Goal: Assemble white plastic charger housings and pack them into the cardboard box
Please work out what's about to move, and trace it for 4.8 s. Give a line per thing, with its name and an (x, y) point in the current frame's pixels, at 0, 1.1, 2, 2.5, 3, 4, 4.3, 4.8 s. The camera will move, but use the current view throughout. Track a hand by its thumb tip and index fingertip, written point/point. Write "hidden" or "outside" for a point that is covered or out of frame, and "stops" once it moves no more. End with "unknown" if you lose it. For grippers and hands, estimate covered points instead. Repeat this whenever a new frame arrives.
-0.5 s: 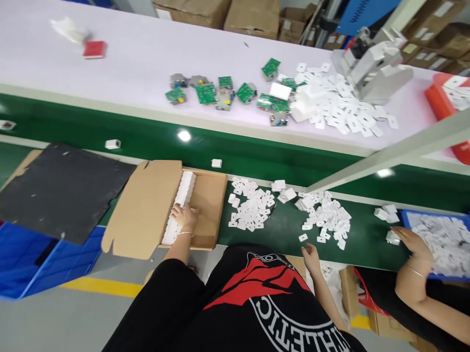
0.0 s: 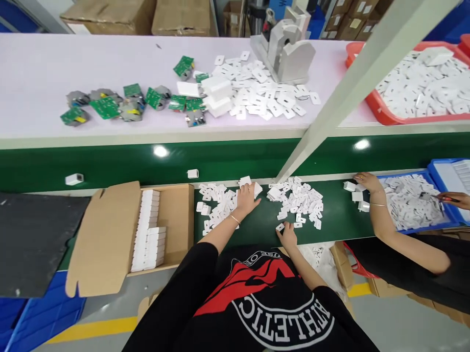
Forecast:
white charger housing: (256, 190) (258, 213) (286, 227) (289, 225) (290, 227) (276, 235) (259, 231) (194, 216)
white charger end cap: (280, 227) (284, 226) (296, 230) (297, 236) (298, 238) (279, 243) hidden hidden
left hand: (257, 198)/(252, 184) (261, 215)/(263, 206) (293, 230)/(300, 223) (295, 236)/(302, 219) (298, 239)/(305, 227) (278, 239)/(285, 235) (240, 231)/(254, 218) (195, 219)/(192, 212)
right hand: (278, 230)/(282, 225) (285, 229)/(284, 229) (298, 232)/(293, 228) (300, 233)/(295, 220) (307, 232)/(295, 219) (281, 235)/(275, 231) (264, 241)/(258, 227) (242, 232)/(243, 218)

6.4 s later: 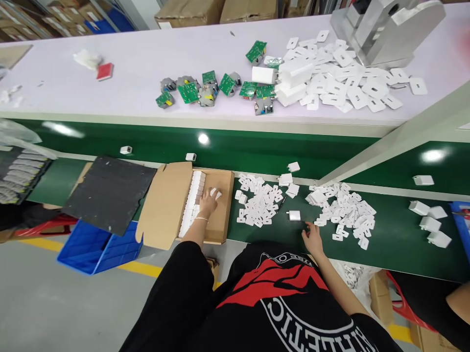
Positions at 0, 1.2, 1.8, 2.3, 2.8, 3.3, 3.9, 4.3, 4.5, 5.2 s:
white charger housing: (215, 194) (201, 197) (202, 199) (201, 200) hidden hidden hidden hidden hidden hidden
white charger housing: (191, 156) (191, 156) (191, 156) (191, 156) (191, 156) (292, 145) (389, 140) (348, 233) (343, 248) (366, 263)
white charger end cap: hidden hidden hidden hidden hidden (317, 226) (321, 233) (328, 234) (346, 229) (333, 248)
left hand: (214, 201)/(217, 190) (205, 201)/(208, 200) (206, 200)/(207, 199) (205, 200)/(205, 202) (214, 192)/(213, 188) (269, 169)/(269, 160) (273, 161)/(274, 160) (318, 228)/(318, 214) (324, 242)/(331, 230) (333, 248)/(342, 237)
right hand: (304, 230)/(304, 223) (308, 237)/(308, 235) (309, 236)/(308, 235) (309, 238)/(307, 237) (307, 235)/(308, 231) (314, 232)/(319, 224) (319, 236)/(321, 230) (330, 231)/(327, 233) (348, 232)/(340, 227) (345, 246)/(341, 228)

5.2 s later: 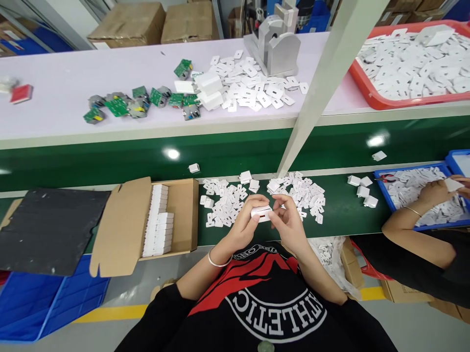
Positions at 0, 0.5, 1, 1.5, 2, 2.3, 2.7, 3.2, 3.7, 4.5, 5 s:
white charger housing: (261, 212) (264, 219) (254, 221) (224, 213) (182, 213) (162, 215) (150, 215) (142, 208) (140, 209) (163, 201) (156, 204)
white charger end cap: (262, 215) (266, 219) (263, 222) (249, 216) (226, 220) (213, 222) (203, 220) (191, 218) hidden hidden hidden
left hand: (258, 214)/(268, 206) (263, 220)/(273, 207) (255, 217)/(272, 210) (243, 216)/(256, 206) (215, 219)/(233, 209) (203, 221)/(222, 211) (194, 223)/(209, 207) (172, 210)/(192, 192) (170, 218)/(180, 201) (171, 200)/(184, 194) (170, 204)/(170, 201)
right hand: (269, 211)/(270, 199) (271, 215)/(267, 205) (267, 214)/(264, 207) (255, 208)/(251, 206) (228, 216)/(230, 204) (217, 215)/(219, 205) (206, 211)/(210, 206) (191, 213)/(193, 197) (176, 217)/(183, 204) (189, 201)/(191, 195) (227, 210)/(233, 206)

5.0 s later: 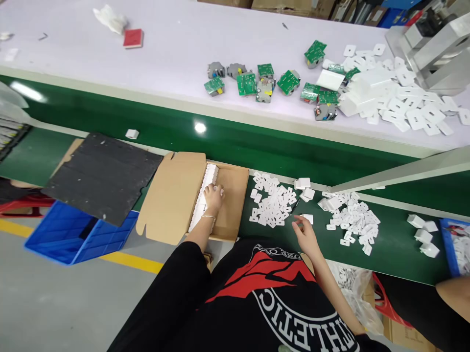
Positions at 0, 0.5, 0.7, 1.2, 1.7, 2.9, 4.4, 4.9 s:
white charger housing: (215, 190) (215, 194) (216, 192) (224, 199) (224, 199) (224, 199) hidden hidden
white charger housing: (308, 219) (308, 219) (308, 219) (314, 225) (349, 236) (395, 261) (429, 311) (449, 336)
white charger end cap: hidden hidden hidden (330, 228) (327, 230) (341, 238) (351, 250) (351, 250)
black tweezers: (295, 207) (295, 207) (295, 207) hidden hidden hidden (444, 297) outside
left hand: (223, 192)/(223, 189) (217, 192)/(216, 191) (223, 192)/(220, 186) (310, 232)/(312, 219) (341, 238)/(335, 224) (370, 257)/(366, 242) (404, 327)/(379, 283) (423, 351)/(388, 298)
right hand: (294, 222)/(294, 217) (316, 241)/(315, 239) (326, 245)/(327, 242) (326, 240)/(326, 228) (333, 236)/(329, 230) (348, 241)/(342, 237) (445, 288)/(423, 282) (452, 316)/(443, 316)

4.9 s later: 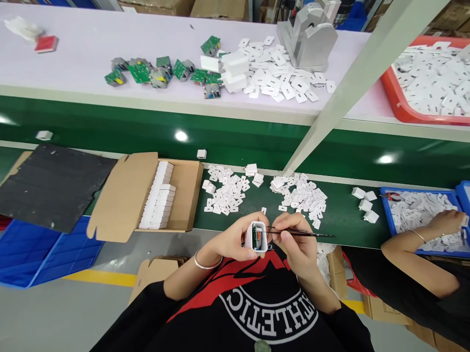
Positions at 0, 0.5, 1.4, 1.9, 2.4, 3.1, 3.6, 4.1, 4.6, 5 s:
white charger housing: (257, 237) (259, 238) (257, 233) (257, 231) (259, 230) (260, 229) (261, 225) (256, 213) (226, 209) (231, 211)
black tweezers: (301, 233) (299, 231) (300, 230) (300, 227) (304, 230) (305, 231) (315, 231) (311, 216) (256, 209) (258, 204)
left hand: (257, 262)/(262, 234) (261, 263)/(265, 237) (266, 253)/(260, 228) (264, 250)/(260, 226) (267, 248)/(261, 225) (267, 246)/(262, 223) (270, 240)/(263, 220) (266, 222)/(260, 210) (236, 203)/(231, 206) (227, 199)/(234, 207)
right hand: (282, 229)/(278, 231) (284, 229)/(279, 230) (284, 227)/(279, 230) (285, 223)/(280, 226) (287, 224)/(281, 228) (288, 224)/(282, 228) (295, 224)/(289, 228) (293, 207)/(287, 207) (263, 207)/(259, 202) (262, 213)/(269, 208)

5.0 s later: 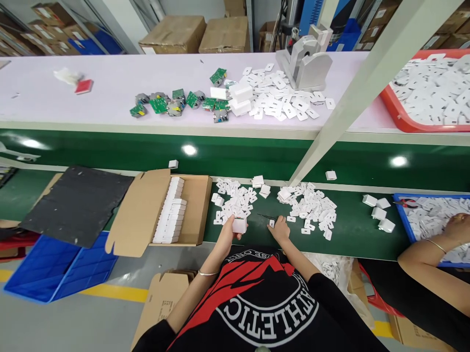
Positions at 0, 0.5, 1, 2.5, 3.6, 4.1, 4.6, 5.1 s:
white charger housing: (239, 225) (245, 224) (258, 221) (248, 219) (190, 201) (177, 195) (177, 197) (180, 195)
white charger end cap: (272, 223) (277, 219) (259, 220) (251, 223) hidden hidden hidden hidden
left hand: (236, 213)/(243, 221) (238, 209)/(246, 218) (253, 215)/(260, 220) (244, 218)/(254, 215) (195, 201)/(205, 190) (185, 195)/(185, 195) (183, 199)/(180, 195) (219, 193)/(217, 186)
right hand: (270, 224)/(277, 219) (277, 219)/(276, 219) (261, 219)/(260, 219) (252, 218)/(251, 213) (206, 207)/(208, 194) (242, 212)/(245, 210) (263, 226)/(263, 226) (291, 225)/(292, 218)

